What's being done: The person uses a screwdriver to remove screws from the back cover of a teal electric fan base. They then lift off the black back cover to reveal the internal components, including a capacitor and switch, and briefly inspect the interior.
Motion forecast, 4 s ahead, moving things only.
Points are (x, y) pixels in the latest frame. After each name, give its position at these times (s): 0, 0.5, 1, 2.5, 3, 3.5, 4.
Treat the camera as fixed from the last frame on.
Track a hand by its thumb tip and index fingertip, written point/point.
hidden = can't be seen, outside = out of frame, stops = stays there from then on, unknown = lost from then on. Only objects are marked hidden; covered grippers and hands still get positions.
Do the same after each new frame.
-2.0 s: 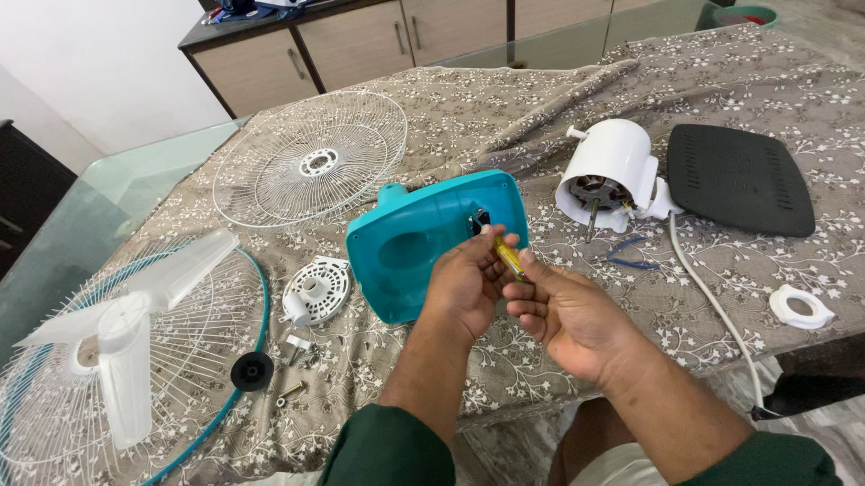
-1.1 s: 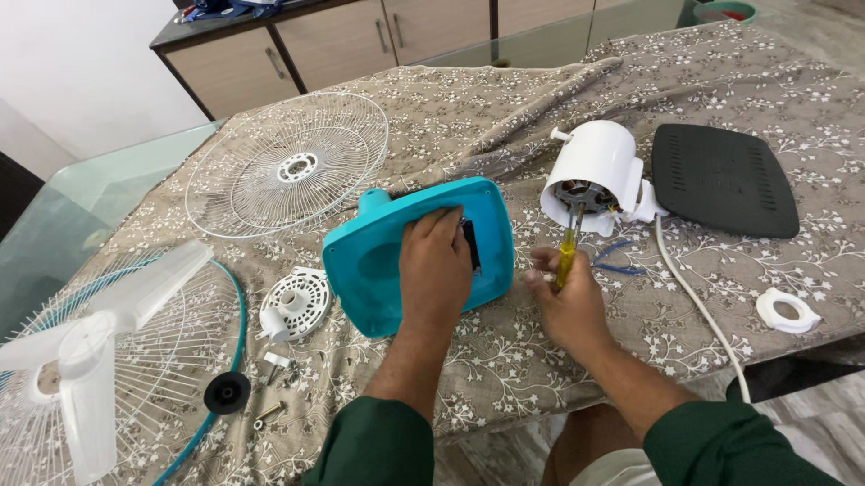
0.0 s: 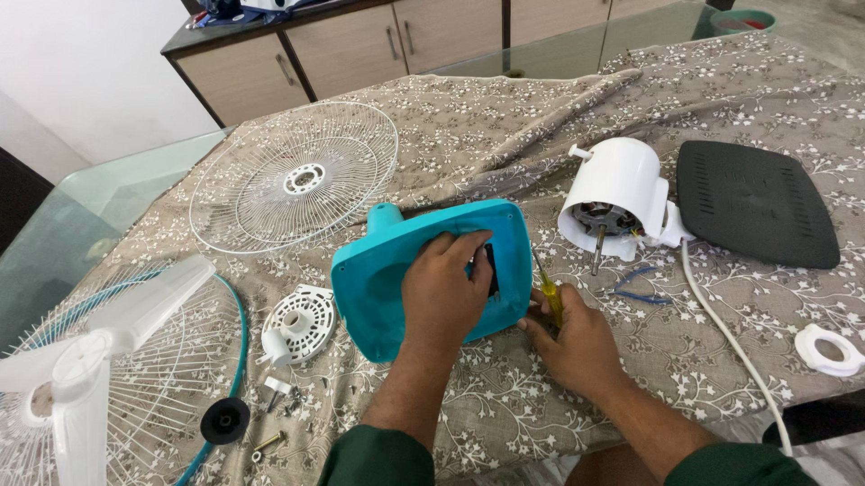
left hand: (483, 253)/(486, 232) (481, 246)/(479, 233) (484, 248)/(478, 243) (476, 243)/(470, 239) (482, 239)/(471, 234) (474, 245)/(481, 232) (481, 241)/(478, 237)

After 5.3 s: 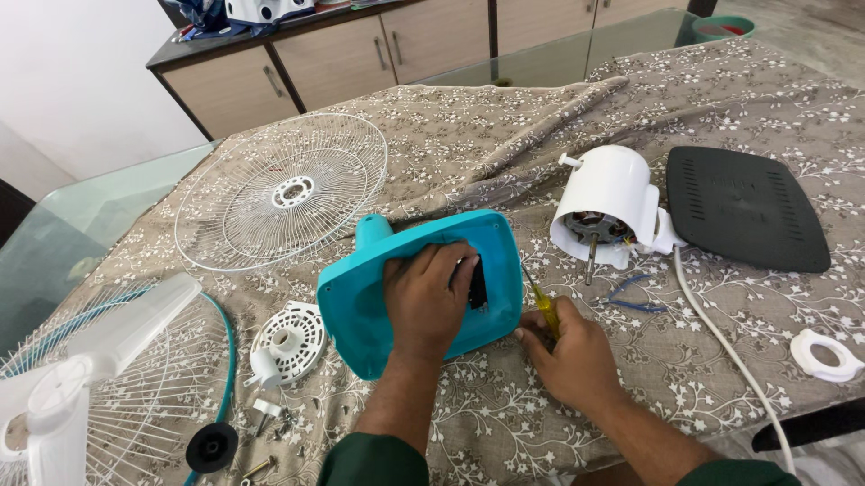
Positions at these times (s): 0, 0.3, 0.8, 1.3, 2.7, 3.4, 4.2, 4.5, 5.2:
left hand: (478, 260)/(469, 255) (477, 261)/(471, 249) (478, 260)/(471, 255) (474, 265)/(477, 252) (480, 251)/(469, 255) (491, 253)/(463, 251) (491, 281)/(466, 285) (487, 279)/(468, 285) (463, 279)/(450, 293)

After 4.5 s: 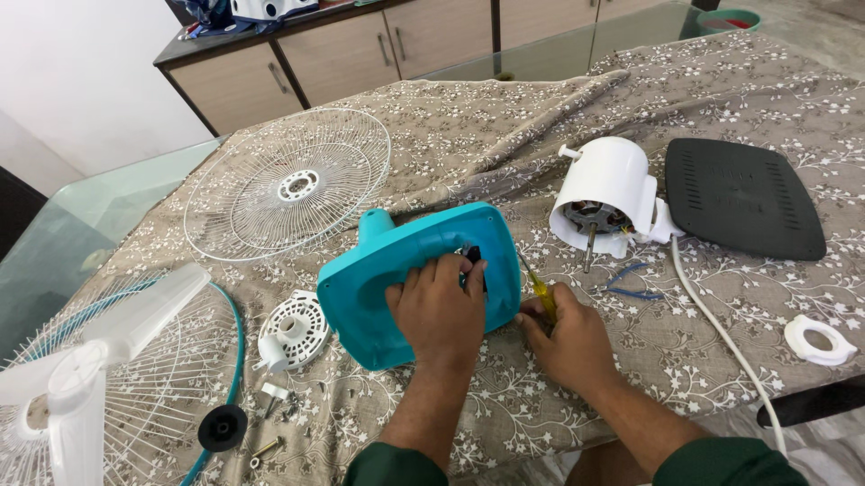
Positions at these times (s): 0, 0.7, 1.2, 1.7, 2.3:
left hand: (483, 266)/(465, 271) (460, 266)/(447, 280) (467, 271)/(454, 287) (469, 269)/(455, 283) (478, 278)/(462, 290)

